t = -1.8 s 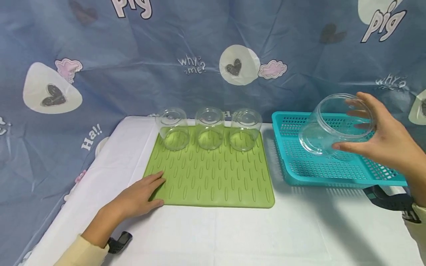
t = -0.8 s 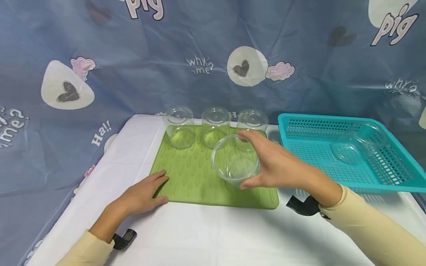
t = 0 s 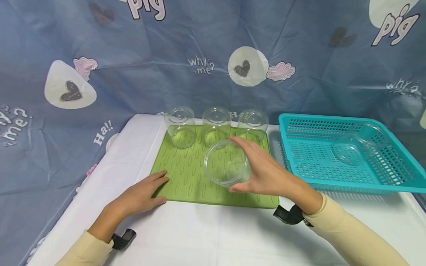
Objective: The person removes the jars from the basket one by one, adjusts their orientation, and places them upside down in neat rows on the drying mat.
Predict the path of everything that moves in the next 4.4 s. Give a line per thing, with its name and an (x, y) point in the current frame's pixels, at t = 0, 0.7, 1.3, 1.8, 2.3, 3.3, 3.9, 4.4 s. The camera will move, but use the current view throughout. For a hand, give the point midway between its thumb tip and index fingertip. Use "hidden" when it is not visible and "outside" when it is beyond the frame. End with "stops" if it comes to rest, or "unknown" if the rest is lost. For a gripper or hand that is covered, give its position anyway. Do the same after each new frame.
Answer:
clear plastic jar: (228, 163) (214, 172) (203, 182) (210, 185) (215, 186) (236, 156) (207, 161) (195, 163)
left hand: (164, 188) (188, 174) (197, 174) (196, 185) (188, 184) (155, 185) (148, 189) (150, 189)
right hand: (225, 163) (210, 171) (193, 182) (211, 187) (226, 187) (245, 154) (201, 159) (190, 158)

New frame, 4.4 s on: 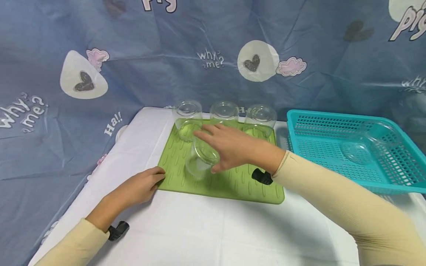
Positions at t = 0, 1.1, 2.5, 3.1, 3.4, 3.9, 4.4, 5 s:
clear plastic jar: (203, 157) (190, 153) (181, 152) stops
right hand: (197, 152) (182, 147) (166, 144) (165, 144) (169, 144) (202, 158) (264, 148) (311, 137)

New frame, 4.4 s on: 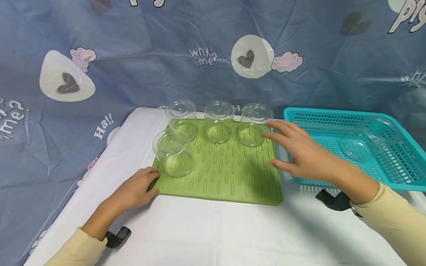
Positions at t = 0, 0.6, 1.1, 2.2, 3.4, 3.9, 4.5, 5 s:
right hand: (259, 148) (309, 137) (329, 134) (351, 142) unknown

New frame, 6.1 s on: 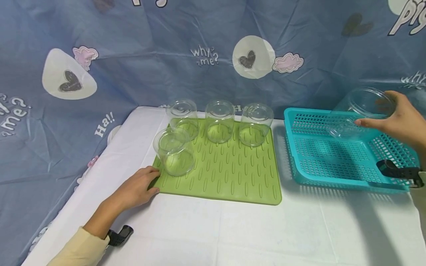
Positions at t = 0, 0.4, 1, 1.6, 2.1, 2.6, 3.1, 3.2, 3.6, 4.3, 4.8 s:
clear plastic jar: (360, 113) (346, 110) (322, 108) (292, 118) (266, 129) (248, 138) (236, 142) (236, 144) (227, 149) (221, 157) (227, 164)
right hand: (367, 105) (350, 99) (320, 102) (289, 116) (264, 128) (245, 137) (235, 142) (233, 143) (225, 149) (221, 157) (229, 167)

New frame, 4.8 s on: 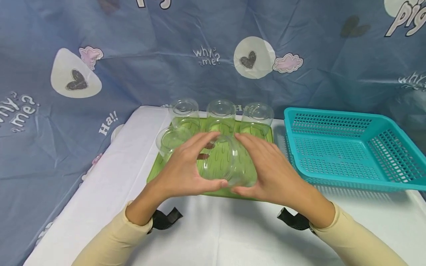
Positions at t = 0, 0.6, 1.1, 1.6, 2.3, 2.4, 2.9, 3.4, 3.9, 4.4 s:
clear plastic jar: (228, 160) (230, 166) (237, 147) (244, 142) (260, 138) (261, 138) (257, 151) (255, 156) stops
left hand: (220, 158) (214, 158) (205, 137) (183, 152) (154, 172) (156, 175) (157, 179) stops
right hand: (230, 163) (238, 168) (251, 148) (259, 144) (265, 137) (264, 136) (256, 145) (251, 152) stops

